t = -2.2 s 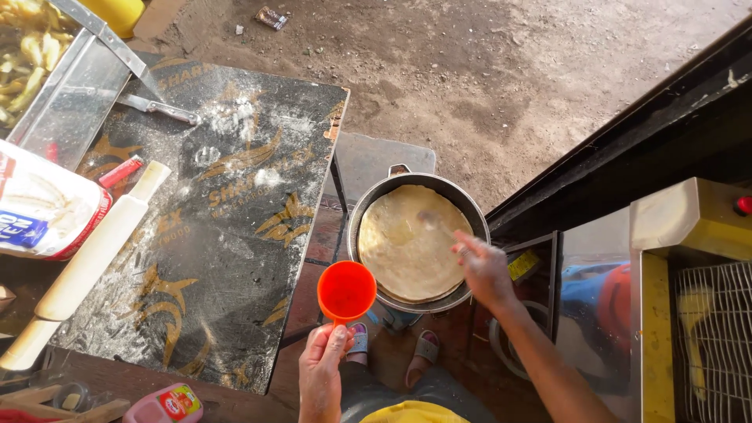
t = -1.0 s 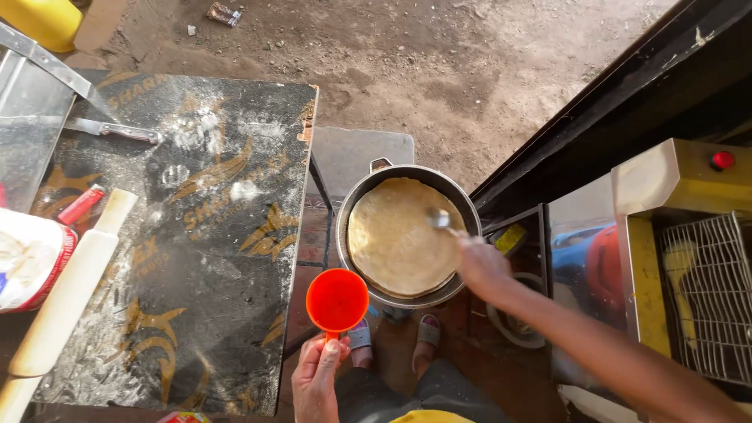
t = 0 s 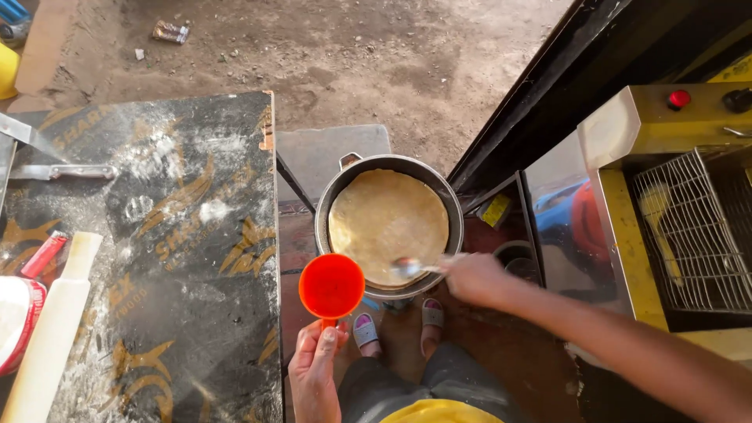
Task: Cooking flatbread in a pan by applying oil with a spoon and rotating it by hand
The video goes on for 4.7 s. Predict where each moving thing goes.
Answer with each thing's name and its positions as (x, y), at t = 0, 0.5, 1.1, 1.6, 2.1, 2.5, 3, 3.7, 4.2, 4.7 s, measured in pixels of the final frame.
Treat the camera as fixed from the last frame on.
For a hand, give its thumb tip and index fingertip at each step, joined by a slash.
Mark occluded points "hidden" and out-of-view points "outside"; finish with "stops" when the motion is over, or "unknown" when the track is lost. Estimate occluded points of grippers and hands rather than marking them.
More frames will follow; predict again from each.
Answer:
orange plastic mug: (331, 287) (340, 284) (352, 275) (371, 262) (338, 279) (341, 286) (345, 284) (343, 284) (310, 286) (299, 297)
metal spoon: (425, 268) (450, 238) (436, 238) (425, 242) (426, 266) (429, 211) (408, 256) (416, 258) (390, 200) (375, 206)
left hand: (330, 333)/(344, 334) (336, 331)/(349, 335) (350, 318)/(360, 318) (366, 304)/(371, 307) (335, 318)/(345, 319) (337, 325)/(347, 327) (342, 323)/(352, 323) (341, 324)/(347, 322) (314, 329)/(318, 321) (305, 336)/(311, 329)
right hand: (450, 269)/(431, 261) (461, 261)/(457, 254) (464, 270)/(456, 255) (470, 273)/(454, 255) (460, 251)/(449, 251) (454, 216)/(450, 220) (452, 248)/(439, 242) (441, 266)/(440, 272) (407, 223)/(400, 223) (396, 224)/(391, 222)

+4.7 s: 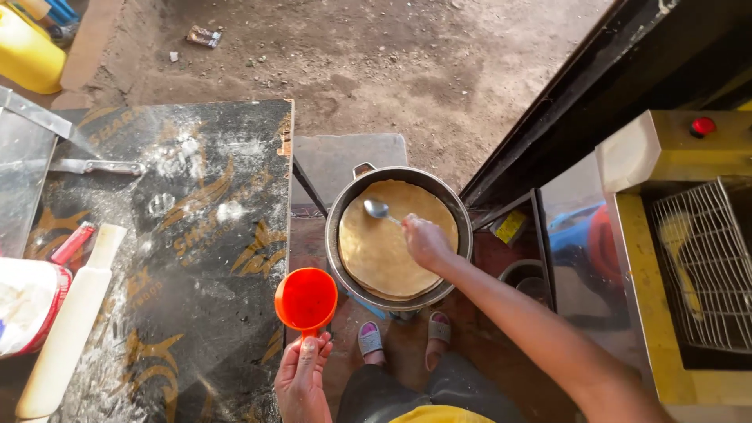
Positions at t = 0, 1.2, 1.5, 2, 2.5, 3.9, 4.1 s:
orange plastic mug: (307, 300) (223, 287) (219, 283) stops
metal spoon: (389, 216) (465, 249) (457, 275) (460, 242) (453, 258) (445, 259) (444, 259)
left hand: (310, 338)/(317, 333) (233, 323)/(244, 318) (229, 313)/(231, 309) (304, 327)/(305, 322) (322, 317)/(322, 315) stops
right hand: (408, 235)/(404, 233) (481, 277)/(478, 261) (468, 306)/(467, 286) (470, 270)/(471, 255) (467, 283)/(466, 269) (460, 282)/(459, 270) (460, 282)/(458, 270)

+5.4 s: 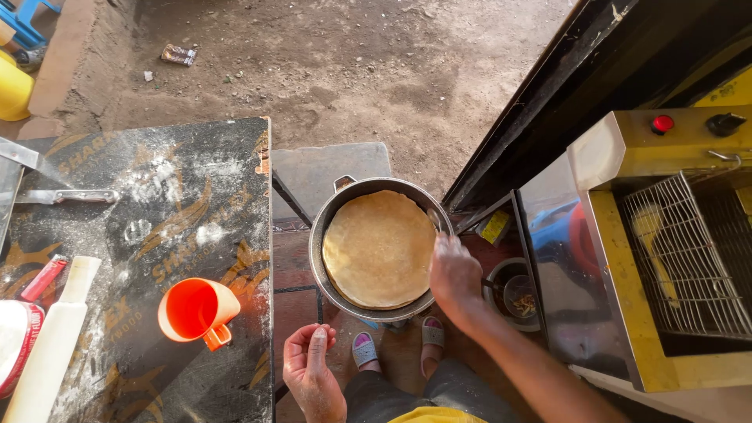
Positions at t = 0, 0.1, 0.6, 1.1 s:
metal spoon: (437, 226) (439, 222) (444, 241) (442, 247)
left hand: (317, 332)/(319, 329) (323, 330)/(325, 326) (356, 299)/(358, 295) (386, 278)/(388, 275)
right hand: (442, 260)/(443, 241) (441, 252)/(442, 246) (453, 261)/(454, 252) (429, 274)/(423, 280)

